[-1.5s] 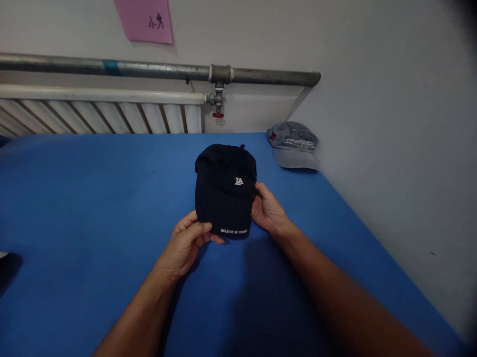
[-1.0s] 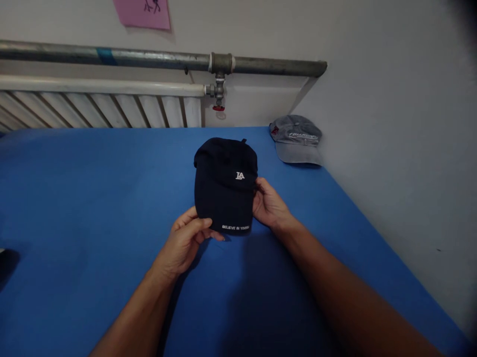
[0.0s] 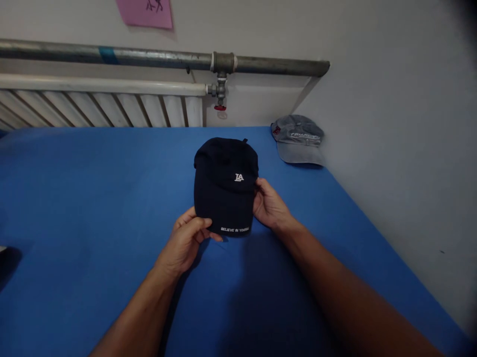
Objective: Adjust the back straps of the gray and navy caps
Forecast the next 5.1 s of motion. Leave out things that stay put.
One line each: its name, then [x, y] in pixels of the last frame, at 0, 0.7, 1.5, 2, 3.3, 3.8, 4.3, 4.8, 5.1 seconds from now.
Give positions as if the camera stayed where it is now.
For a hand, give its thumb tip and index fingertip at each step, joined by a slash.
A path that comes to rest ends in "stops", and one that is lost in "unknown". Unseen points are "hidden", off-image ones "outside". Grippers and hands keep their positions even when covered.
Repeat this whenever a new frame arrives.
left hand: [213, 219]/[214, 219] [212, 219]/[210, 221] [214, 218]/[212, 217] [214, 218]/[212, 218] [212, 212]/[211, 207] [212, 208]/[215, 203] [212, 211]/[210, 203] [213, 208]/[210, 205] [209, 206]/[211, 205]

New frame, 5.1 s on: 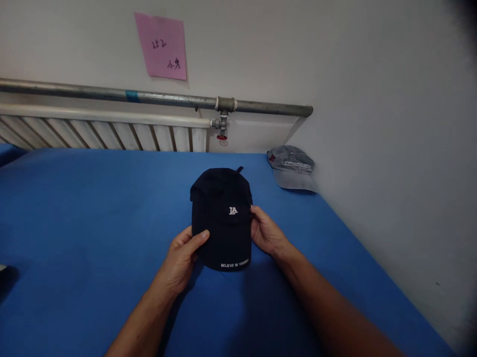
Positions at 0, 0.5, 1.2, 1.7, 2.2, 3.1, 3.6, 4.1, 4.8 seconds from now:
navy baseball cap: [221, 216] [221, 217] [225, 212] [213, 189] [206, 233] [211, 236] [213, 235] [222, 234] [216, 235]
left hand: [212, 229]/[213, 228] [212, 232]/[213, 229] [213, 238]/[214, 224] [185, 216]/[193, 215] [160, 209]/[183, 216] [179, 220]/[185, 223] unknown
right hand: [246, 204]/[240, 204] [245, 204]/[241, 204] [250, 206]/[249, 202] [234, 235]/[226, 234] [244, 211]/[237, 208] [203, 310]/[188, 301] [209, 293]/[207, 298] [243, 235]/[236, 242] [239, 237]/[238, 242]

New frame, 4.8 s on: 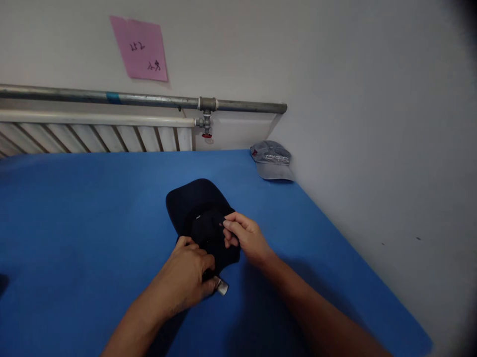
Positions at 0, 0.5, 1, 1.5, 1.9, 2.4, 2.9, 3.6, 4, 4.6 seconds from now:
left hand: [219, 279]/[213, 281] [203, 242]/[203, 249] [198, 236]/[201, 234] [200, 238]/[201, 235] [200, 240]/[201, 238] [202, 241]/[203, 238] [203, 241]/[203, 240] [204, 242]/[205, 241] [203, 241]/[205, 239] [201, 237]/[202, 235]
right hand: [224, 221]/[223, 226] [222, 222]/[222, 226] [217, 230]/[217, 234] [216, 239]/[218, 243] [217, 240]/[218, 243] [215, 242]/[218, 246] [212, 245]/[211, 248] [208, 248]/[211, 251] [207, 245]/[210, 250] [211, 248]/[212, 239]

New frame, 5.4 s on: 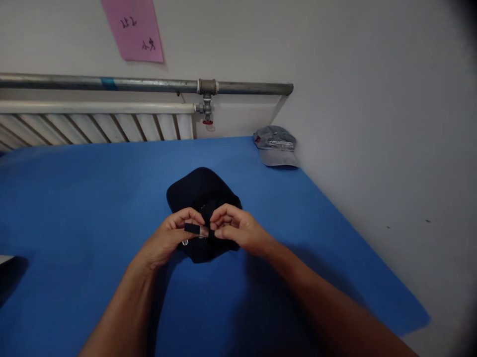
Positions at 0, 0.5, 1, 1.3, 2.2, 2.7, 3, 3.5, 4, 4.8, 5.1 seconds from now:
left hand: [205, 231]/[202, 223] [194, 214]/[199, 225] [196, 223]/[198, 234] [197, 231]/[200, 238] [205, 243]/[203, 248] [205, 243]/[202, 248] [201, 235]/[202, 245] [201, 249]/[193, 249] [201, 258]/[187, 264] [193, 256]/[188, 254] [187, 242]/[192, 233]
right hand: [215, 235]/[212, 223] [215, 234]/[213, 227] [210, 247]/[204, 236] [212, 259]/[204, 245] [221, 242]/[216, 235] [214, 245]/[209, 233] [208, 248]/[209, 246] [209, 248]/[211, 246] [208, 256]/[205, 252] [205, 243]/[209, 246] [211, 236]/[215, 239]

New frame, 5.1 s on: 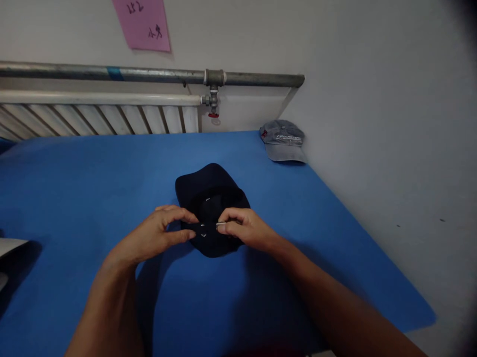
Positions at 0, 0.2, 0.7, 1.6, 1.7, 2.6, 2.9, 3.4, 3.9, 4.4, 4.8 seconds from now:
left hand: [194, 232]/[199, 224] [198, 229]/[200, 231] [206, 243]/[211, 244] [210, 217]/[211, 206] [211, 217]/[211, 206] [215, 218]/[214, 209] [213, 217]/[213, 209] [211, 216]/[210, 208] [211, 217]/[212, 210] [210, 218]/[211, 212] [214, 228]/[215, 216]
right hand: [218, 227]/[221, 231] [221, 227]/[213, 221] [216, 235]/[212, 236] [221, 222]/[219, 225] [223, 221]/[220, 226] [222, 222]/[219, 230] [217, 221]/[218, 224] [220, 224]/[217, 220] [216, 225]/[215, 216] [220, 224]/[215, 221] [218, 222]/[217, 225]

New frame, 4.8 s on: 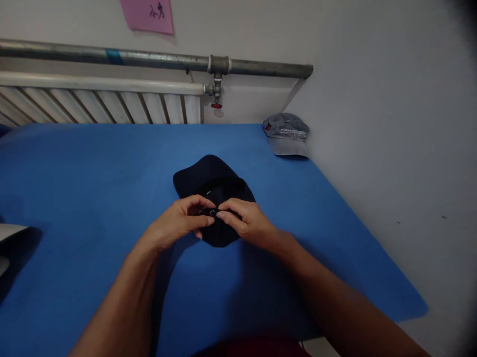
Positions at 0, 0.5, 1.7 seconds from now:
left hand: [215, 219]/[216, 208] [212, 221]/[216, 223] [212, 232]/[204, 236]
right hand: [219, 213]/[217, 217] [224, 225]/[222, 224] [228, 210]/[231, 216]

